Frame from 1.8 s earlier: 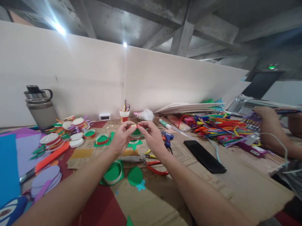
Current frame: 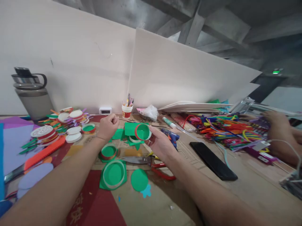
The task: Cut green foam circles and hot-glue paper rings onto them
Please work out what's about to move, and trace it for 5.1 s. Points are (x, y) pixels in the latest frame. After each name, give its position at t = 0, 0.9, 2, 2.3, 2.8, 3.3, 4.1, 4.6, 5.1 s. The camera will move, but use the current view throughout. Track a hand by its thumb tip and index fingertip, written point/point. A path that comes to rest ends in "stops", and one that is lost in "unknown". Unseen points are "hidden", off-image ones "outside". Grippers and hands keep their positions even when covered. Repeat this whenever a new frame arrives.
small green foam lid with red band: hidden (139, 141) (136, 145) (136, 145) (141, 138) (145, 133) stops
left hand: (118, 119)/(112, 124) (98, 116)/(93, 120) (97, 117)/(92, 121) (96, 117)/(91, 121) (124, 110)/(121, 116) (149, 125)/(148, 129) (150, 127)/(149, 126) stops

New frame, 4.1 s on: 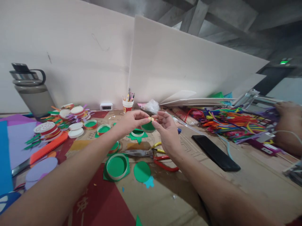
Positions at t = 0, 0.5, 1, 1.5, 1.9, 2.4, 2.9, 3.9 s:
right hand: (153, 120)/(158, 113) (152, 121)/(157, 114) (153, 121)/(159, 114) (152, 121)/(151, 119) (154, 120)/(155, 115) (161, 116)/(156, 117) (150, 122)/(149, 117) (153, 121)/(159, 113)

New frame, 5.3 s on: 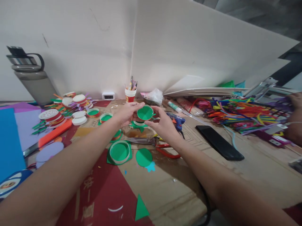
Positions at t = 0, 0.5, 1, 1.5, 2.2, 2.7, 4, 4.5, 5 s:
small green foam lid with red band: (145, 113) (146, 112) (147, 113) (149, 114) (149, 112) (150, 111) (147, 114) (145, 114) (123, 99)
left hand: (146, 103)/(146, 108) (146, 103)/(146, 109) (148, 104)/(147, 107) (150, 108)/(151, 108) (149, 110)/(150, 107) (150, 111)/(152, 107) (149, 104)/(151, 109) (148, 105)/(150, 107) (121, 93)/(124, 94)
right hand: (145, 121)/(149, 108) (146, 120)/(151, 105) (146, 121)/(154, 102) (155, 110)/(159, 104) (154, 111)/(161, 102) (152, 113)/(159, 102) (153, 109)/(155, 108) (155, 109)/(159, 105) (147, 118)/(147, 111)

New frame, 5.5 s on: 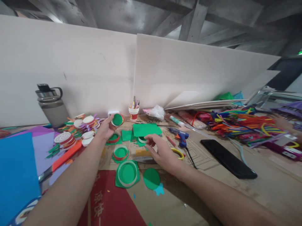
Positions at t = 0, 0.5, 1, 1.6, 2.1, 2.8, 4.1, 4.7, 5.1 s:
small green foam lid with red band: (118, 120) (116, 120) (118, 121) (118, 117) (118, 119) (118, 118) (150, 128) (153, 132) (157, 130)
left hand: (113, 114)/(114, 111) (112, 114)/(115, 110) (114, 115)/(116, 110) (114, 112)/(116, 108) (117, 114)/(117, 110) (115, 113)/(117, 109) (152, 119)/(152, 117) (151, 135)/(153, 128) (152, 139)/(154, 129)
right hand: (147, 145)/(145, 140) (146, 147)/(142, 144) (146, 147)/(143, 144) (142, 150)/(144, 154) (146, 143)/(152, 152) (144, 147)/(151, 156) (155, 131)/(153, 136) (159, 132)/(154, 124) (164, 131)/(158, 121)

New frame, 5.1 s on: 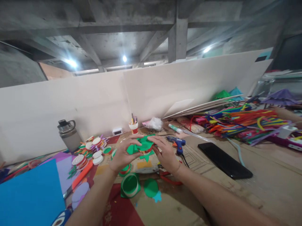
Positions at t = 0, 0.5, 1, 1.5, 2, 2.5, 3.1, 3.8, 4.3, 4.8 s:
small green foam lid with red band: (146, 146) (143, 147) (142, 147) (142, 148) (141, 149) stops
left hand: (142, 154)/(142, 146) (143, 151)/(148, 141) (143, 146)/(147, 140) (141, 143)/(145, 137) (141, 143)/(142, 137) stops
right hand: (153, 145)/(147, 138) (149, 147)/(145, 143) (148, 149)/(146, 148) (147, 150)/(145, 149) (146, 151)/(146, 151) (146, 152)/(145, 151) (145, 152)/(145, 152) (145, 153)/(145, 153) (145, 154)/(145, 154) (145, 154)/(146, 156)

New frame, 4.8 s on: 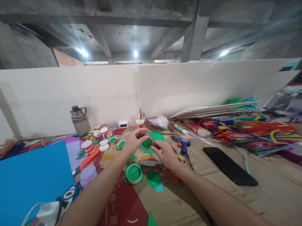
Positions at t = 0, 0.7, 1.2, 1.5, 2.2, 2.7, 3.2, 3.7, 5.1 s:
small green foam lid with red band: (147, 142) (146, 143) (145, 143) (145, 143) (145, 142) (146, 143) (149, 151) (151, 153) (151, 153)
large white paper ring on green foam: (134, 174) (134, 174) (134, 174) (134, 174) (134, 174) (134, 174) (134, 174) (134, 174) (157, 138)
left hand: (148, 136)/(148, 131) (147, 136)/(147, 130) (147, 136)/(147, 131) (146, 137)/(147, 131) (146, 137)/(146, 131) (146, 134)/(147, 130) (136, 134)/(135, 134) (129, 142)/(129, 141) (154, 136)/(153, 134)
right hand: (151, 146)/(152, 149) (150, 146)/(151, 148) (150, 146)/(151, 149) (149, 147)/(151, 149) (149, 145)/(150, 149) (151, 145)/(151, 148) (154, 149)/(157, 156) (140, 168)/(144, 171) (165, 134)/(165, 136)

